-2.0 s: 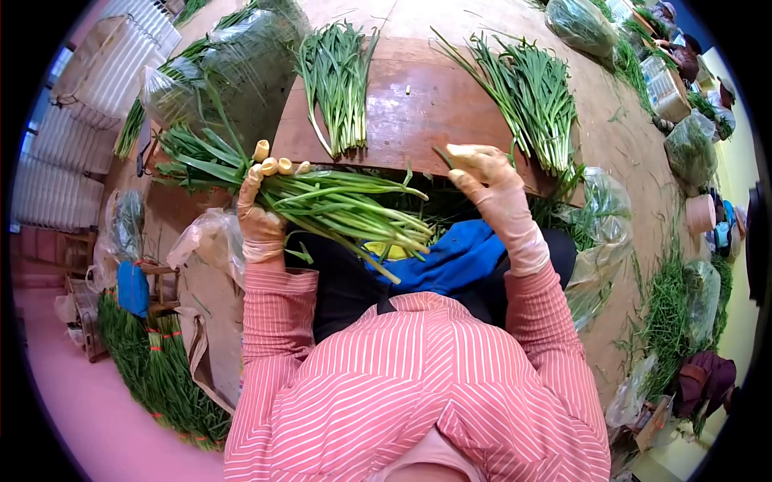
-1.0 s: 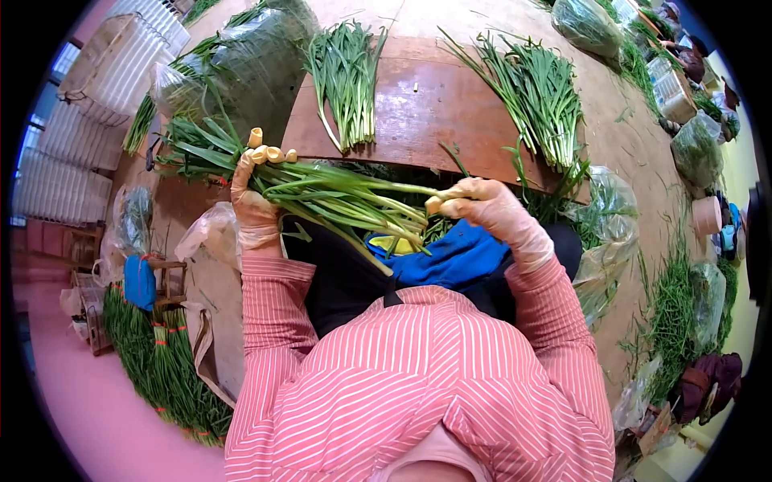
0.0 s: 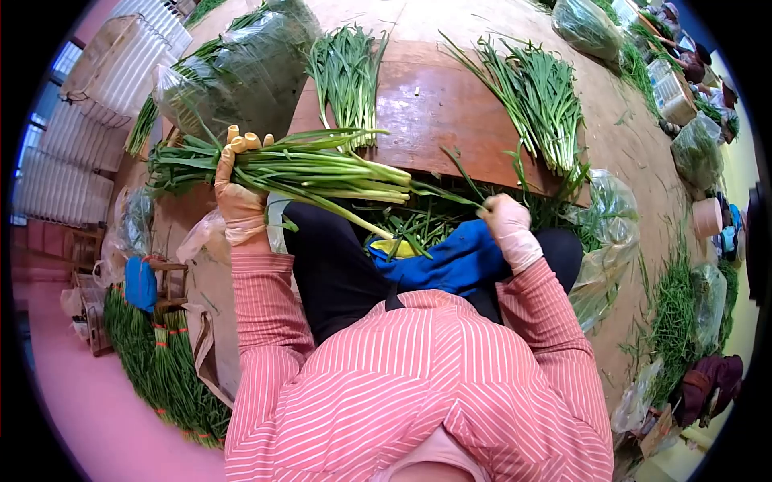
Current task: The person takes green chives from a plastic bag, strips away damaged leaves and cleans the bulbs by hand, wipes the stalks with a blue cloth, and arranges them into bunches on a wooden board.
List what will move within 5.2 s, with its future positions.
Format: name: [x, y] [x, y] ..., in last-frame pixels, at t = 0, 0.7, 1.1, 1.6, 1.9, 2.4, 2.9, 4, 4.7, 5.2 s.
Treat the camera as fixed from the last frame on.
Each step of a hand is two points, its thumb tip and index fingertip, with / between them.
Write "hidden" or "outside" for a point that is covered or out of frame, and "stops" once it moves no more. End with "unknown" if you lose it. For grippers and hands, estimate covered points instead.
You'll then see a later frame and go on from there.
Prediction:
bunch of green chives: [280, 166] [303, 176] [310, 178] [321, 176] [323, 170] [339, 170] [333, 176] [319, 164] [323, 137] [447, 80]
left hand: [226, 148]/[234, 128] [258, 143]/[271, 124] [277, 142]/[290, 126] [301, 144]/[316, 127] [318, 146]/[330, 130] [335, 149]/[346, 133] [313, 149]/[318, 137] [268, 149]/[271, 137] [312, 106]/[323, 92] [411, 49]/[421, 67]
right hand: [475, 210]/[483, 207] [385, 169]/[365, 140] [381, 178]/[362, 161] [374, 179]/[355, 142] [361, 185]/[354, 167] [373, 156]/[379, 159] [500, 106]/[503, 101] [556, 152]/[551, 144] [417, 226]/[384, 184] [475, 166]/[457, 169]

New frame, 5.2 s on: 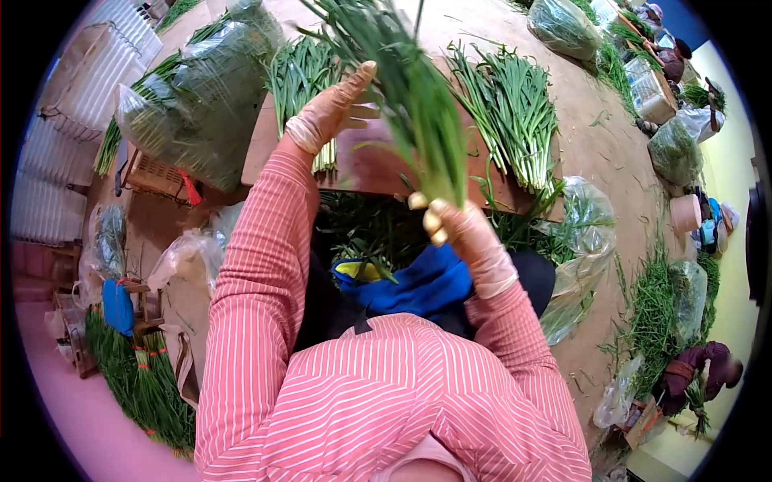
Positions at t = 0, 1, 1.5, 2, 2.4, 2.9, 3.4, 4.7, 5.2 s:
bunch of green chives: [410, 96] [422, 106] [406, 120] stops
blue cloth: [413, 284] [413, 284] [413, 284] [413, 286] [447, 258] [458, 245] [455, 234] [437, 217] [466, 252]
left hand: [367, 70]/[381, 86] [417, 127]/[405, 132] [416, 138]/[390, 133] [402, 220]/[401, 198] [406, 248]/[408, 232] [415, 162]/[418, 150] [420, 127]/[437, 112] [420, 125]/[436, 112] [427, 125]/[413, 94]
right hand: [436, 201]/[418, 201] [419, 152]/[408, 158] [441, 189]/[442, 195] [432, 261]/[431, 254] [493, 224]/[491, 216] [473, 223]/[496, 185] [428, 215]/[419, 201] [449, 173]/[439, 148] [433, 248]/[423, 229]

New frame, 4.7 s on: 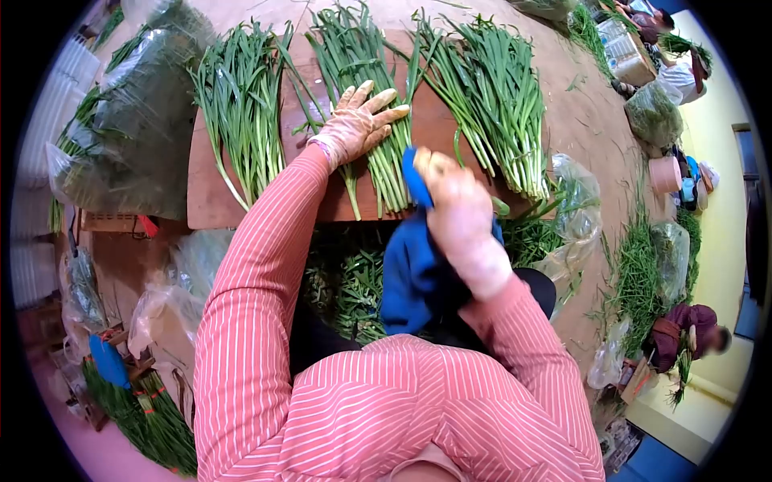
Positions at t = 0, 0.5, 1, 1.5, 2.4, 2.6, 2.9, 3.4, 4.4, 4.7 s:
bunch of green chives: [372, 108] [372, 108] [352, 97] [374, 100] [369, 106] [369, 106] [369, 106] [369, 106] [354, 148] [363, 161]
blue cloth: [422, 253] [460, 280] [463, 276] [461, 279] [442, 274] [410, 255] [438, 270] [437, 269] [454, 267] [454, 267]
left hand: [386, 126]/[405, 107] [397, 131]/[376, 94] [348, 182]/[315, 138] [384, 156]/[392, 155] [370, 142]/[394, 118] stops
right hand: [431, 196]/[417, 167] [418, 278]/[405, 258] [416, 271]/[401, 252] [419, 273]/[404, 251] [417, 259]/[398, 236] [417, 187]/[401, 153] [412, 256]/[396, 232] [409, 262]/[396, 234] [374, 247]/[364, 232] [367, 264]/[361, 269]

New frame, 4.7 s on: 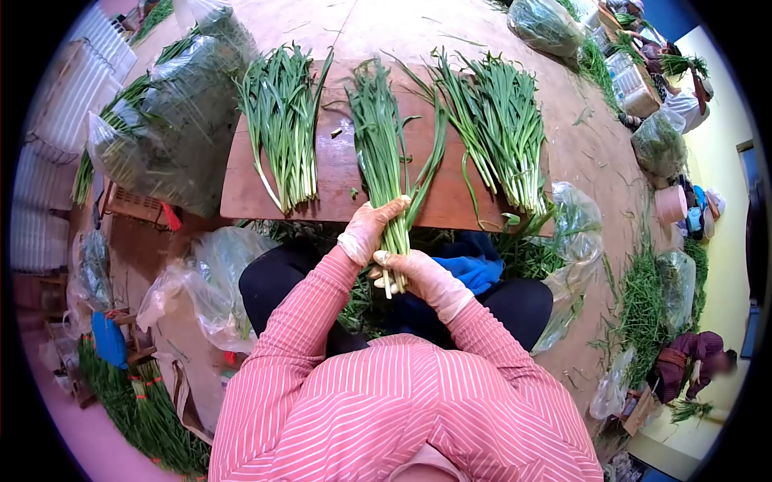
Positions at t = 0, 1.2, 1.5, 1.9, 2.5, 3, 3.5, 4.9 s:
bunch of green chives: [384, 169] [248, 127] hidden hidden hidden hidden hidden hidden
pile of green chives: [285, 125] [285, 125] [292, 120] [312, 115] [301, 120] stops
small bunch of chive stalks: hidden hidden hidden hidden [465, 129] [399, 175] [405, 175] [377, 169]
left hand: [405, 203]/[404, 207] [260, 138]/[249, 139] [292, 121]/[291, 115] [290, 124]/[254, 123] [375, 142]/[374, 135] [400, 199]/[410, 204] [411, 205]/[417, 212] [396, 184]/[414, 189]
right hand: [380, 255]/[375, 262] [330, 172]/[345, 153] [298, 167]/[330, 133] [331, 174]/[360, 134] [468, 183]/[476, 186] [441, 205]/[448, 210] [404, 231]/[407, 238] [426, 243]/[440, 244]

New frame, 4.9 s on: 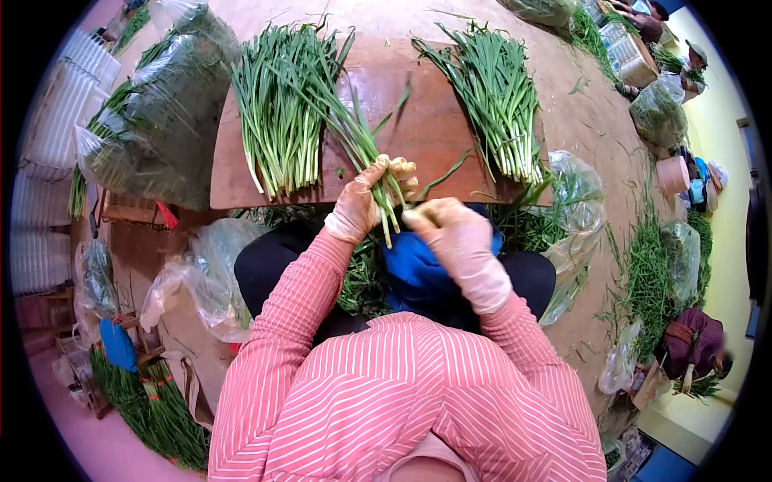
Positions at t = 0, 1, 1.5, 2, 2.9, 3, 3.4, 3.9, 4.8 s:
small bunch of chive stalks: [359, 145] [358, 129] [378, 140] [377, 142] [356, 80] [360, 99] [304, 101] hidden hidden
left hand: [380, 158]/[400, 163] [373, 150]/[387, 154] [388, 162]/[411, 158] [389, 155]/[408, 161] [380, 97]/[394, 103] [387, 108]/[398, 116] [319, 111]/[306, 98] [295, 101]/[264, 81] [493, 132]/[492, 129]
right hand: [415, 217]/[430, 217] [419, 241]/[423, 247] [394, 206]/[392, 226] [386, 214]/[384, 233] [395, 159]/[399, 163] [380, 168]/[378, 187] [365, 204]/[374, 200] [541, 137]/[553, 144] [501, 151]/[526, 134]

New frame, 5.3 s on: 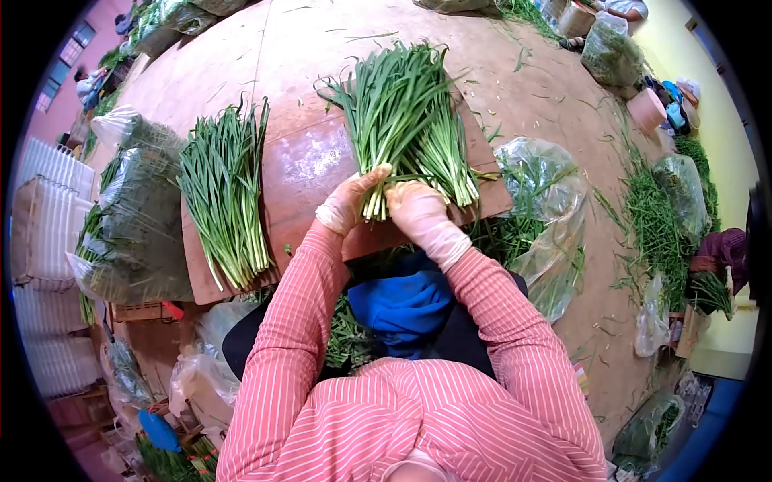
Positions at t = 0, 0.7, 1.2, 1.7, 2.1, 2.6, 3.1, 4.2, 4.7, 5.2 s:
thick bunch of green chives: [384, 127] [269, 175] [346, 228] [270, 134] [257, 146] [181, 248] [192, 366] [190, 390] [187, 366] [182, 389]
left hand: [381, 171]/[391, 172] [283, 249]/[315, 216] [342, 320]/[376, 297] [295, 225]/[271, 147] [293, 197]/[274, 149] [188, 266]/[171, 220] [144, 381]/[124, 352] [147, 410]/[121, 386] [140, 391]/[122, 369] [144, 408]/[116, 387]
right hand: [390, 189]/[404, 197] [407, 170]/[427, 129] [367, 184]/[329, 202] [242, 155]/[251, 139] [183, 206]/[202, 128] [338, 293]/[319, 203] [414, 272]/[414, 268] [282, 351]/[289, 339] [319, 336]/[325, 316] [273, 359]/[281, 345]

